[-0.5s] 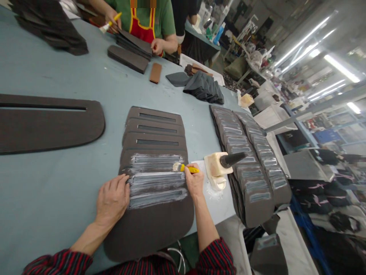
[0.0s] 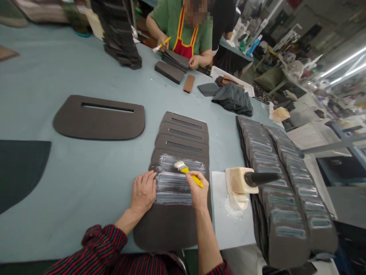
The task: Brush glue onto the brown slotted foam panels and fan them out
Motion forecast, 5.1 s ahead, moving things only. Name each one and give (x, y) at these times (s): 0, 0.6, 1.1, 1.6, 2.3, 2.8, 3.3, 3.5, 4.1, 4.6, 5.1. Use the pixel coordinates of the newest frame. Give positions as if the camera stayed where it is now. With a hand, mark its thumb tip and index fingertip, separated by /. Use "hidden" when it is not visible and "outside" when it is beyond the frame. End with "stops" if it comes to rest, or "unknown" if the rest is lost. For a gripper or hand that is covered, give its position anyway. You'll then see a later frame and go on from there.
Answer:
yellow-handled glue brush: (189, 173) (181, 171) (176, 177) (206, 183) (191, 184) (179, 191) (180, 192) (220, 195) (175, 203) (167, 206) (188, 191)
left hand: (155, 183)/(158, 174) (155, 183)/(157, 174) (154, 182)/(156, 174) (154, 183)/(156, 178) (152, 184)/(156, 178) (147, 196)/(151, 189) (149, 205)/(155, 195) (150, 205)/(155, 195) (149, 206)/(151, 199) (149, 205)/(152, 198) (153, 197)/(154, 189)
right hand: (188, 175)/(188, 175) (188, 173)/(185, 171) (180, 178)/(178, 176) (208, 186)/(206, 186) (193, 186)/(190, 186) (179, 193)/(177, 193) (185, 193)/(182, 193) (218, 194)/(216, 194) (182, 207)/(178, 207) (173, 211)/(169, 211) (189, 192)/(186, 192)

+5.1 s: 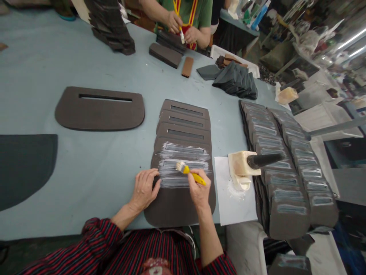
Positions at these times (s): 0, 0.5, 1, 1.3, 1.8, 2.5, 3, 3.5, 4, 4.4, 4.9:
yellow-handled glue brush: (190, 173) (216, 169) (179, 148) (217, 153) (212, 151) (211, 155) (278, 210) (263, 203) (255, 197) (186, 133) (169, 126)
left hand: (158, 181)/(159, 174) (162, 173)/(161, 165) (166, 158)/(164, 150) (166, 158)/(164, 150) (166, 158)/(164, 150) (165, 158)/(161, 149) unknown
right hand: (191, 175)/(189, 175) (217, 169)/(216, 169) (185, 150)/(182, 149) (218, 154)/(216, 154) (212, 152)/(210, 153) (212, 155)/(210, 156) (279, 207)/(278, 208) (265, 201)/(264, 200) (252, 194)/(253, 194) (186, 133)/(186, 134) (174, 126)/(172, 127)

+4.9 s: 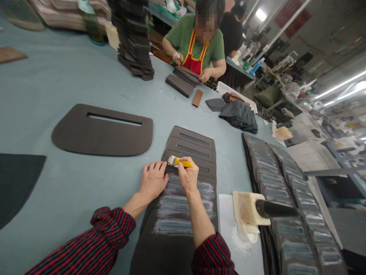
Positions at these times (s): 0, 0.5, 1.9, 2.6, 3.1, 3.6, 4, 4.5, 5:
yellow-handled glue brush: (181, 162) (215, 172) (188, 153) (205, 152) (220, 157) (189, 146) (217, 155) (219, 157) (189, 148)
left hand: (168, 173)/(168, 163) (170, 173)/(169, 163) (172, 166)/(173, 158) (173, 156)/(174, 151) stops
right hand: (186, 163)/(184, 163) (219, 172)/(216, 172) (197, 153)/(194, 153) (208, 151)/(206, 151) (220, 156)/(220, 155) (191, 145)/(188, 145) (218, 154)/(215, 153) (222, 156)/(219, 156) (193, 149)/(192, 148)

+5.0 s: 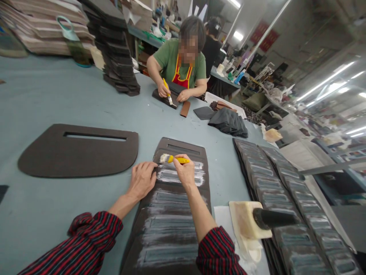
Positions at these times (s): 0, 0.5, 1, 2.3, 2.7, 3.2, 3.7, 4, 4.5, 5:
yellow-handled glue brush: (174, 160) (175, 173) (180, 179) (192, 186) (219, 193) (178, 190) (209, 194) (175, 190) (217, 198) (229, 205)
left hand: (155, 172)/(159, 166) (153, 180)/(158, 175) (149, 185)/(155, 181) (152, 201)/(155, 192) (152, 201)/(155, 192) (153, 200)/(155, 193) (151, 201)/(154, 193) (150, 202)/(153, 195) (150, 202)/(154, 194) (150, 199)/(153, 194)
right hand: (179, 160)/(178, 159) (179, 174)/(177, 174) (184, 180)/(182, 179) (196, 188)/(193, 189) (220, 194)/(218, 194) (182, 189)/(180, 190) (208, 194)/(206, 193) (181, 193)/(179, 189) (217, 200)/(214, 198) (230, 206)/(230, 203)

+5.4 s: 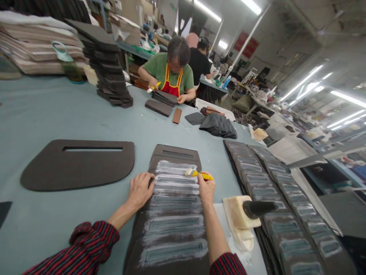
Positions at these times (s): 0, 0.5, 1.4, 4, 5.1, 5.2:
yellow-handled glue brush: (198, 174) (178, 152) (179, 146) hidden (189, 150) (197, 151)
left hand: (153, 182)/(155, 179) (156, 161)/(158, 159) (157, 155)/(157, 154) (142, 175)/(142, 174) (153, 153)/(157, 152) (152, 153)/(157, 152)
right hand: (201, 175)/(202, 173) (178, 152)/(180, 152) (177, 145)/(177, 146) unknown

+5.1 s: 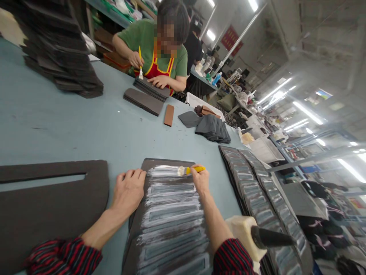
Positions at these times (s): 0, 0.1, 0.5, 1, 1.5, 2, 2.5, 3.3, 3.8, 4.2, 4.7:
yellow-handled glue brush: (191, 170) (200, 170) (185, 161) (162, 155) (175, 156) (204, 162) (194, 167) (173, 177) (168, 178) (205, 176) (198, 176)
left hand: (140, 180)/(146, 174) (140, 180)/(146, 174) (146, 173)/(148, 168) (145, 173)/(148, 168) (150, 174)/(150, 167) (151, 174)/(151, 167) (149, 176)/(151, 167) (140, 192)/(148, 183) stops
right hand: (190, 168)/(188, 169) (200, 168)/(198, 169) (187, 160)/(186, 161) (170, 153)/(168, 154) (182, 156)/(180, 156) (207, 161)/(205, 161) unknown

